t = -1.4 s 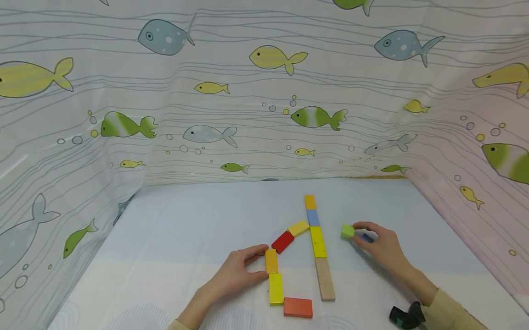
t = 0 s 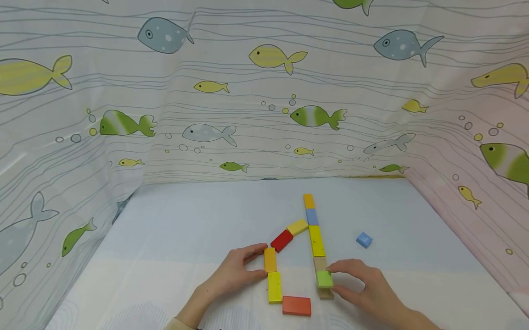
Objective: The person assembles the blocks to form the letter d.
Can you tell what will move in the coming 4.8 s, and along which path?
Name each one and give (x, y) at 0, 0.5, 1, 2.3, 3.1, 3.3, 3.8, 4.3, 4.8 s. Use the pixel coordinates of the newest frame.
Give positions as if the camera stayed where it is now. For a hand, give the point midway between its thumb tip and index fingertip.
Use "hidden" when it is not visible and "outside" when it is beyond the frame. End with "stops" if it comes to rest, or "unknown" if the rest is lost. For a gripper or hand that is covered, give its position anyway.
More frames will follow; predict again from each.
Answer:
small green block: (325, 280) (322, 291) (322, 304) (320, 311) stops
right hand: (327, 282) (322, 294) (321, 306) (317, 314) (316, 311) (316, 310) (328, 294) (342, 273) (354, 259)

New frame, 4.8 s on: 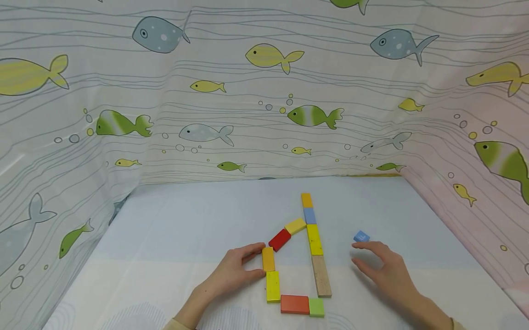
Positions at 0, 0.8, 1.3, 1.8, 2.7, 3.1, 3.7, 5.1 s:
small blue square block: (361, 237) (361, 238) (362, 238) (361, 238) (359, 243) (350, 258) (340, 284) (331, 306)
right hand: (351, 257) (366, 243) (366, 243) (365, 242) (361, 246) (353, 261) (341, 287) (333, 308)

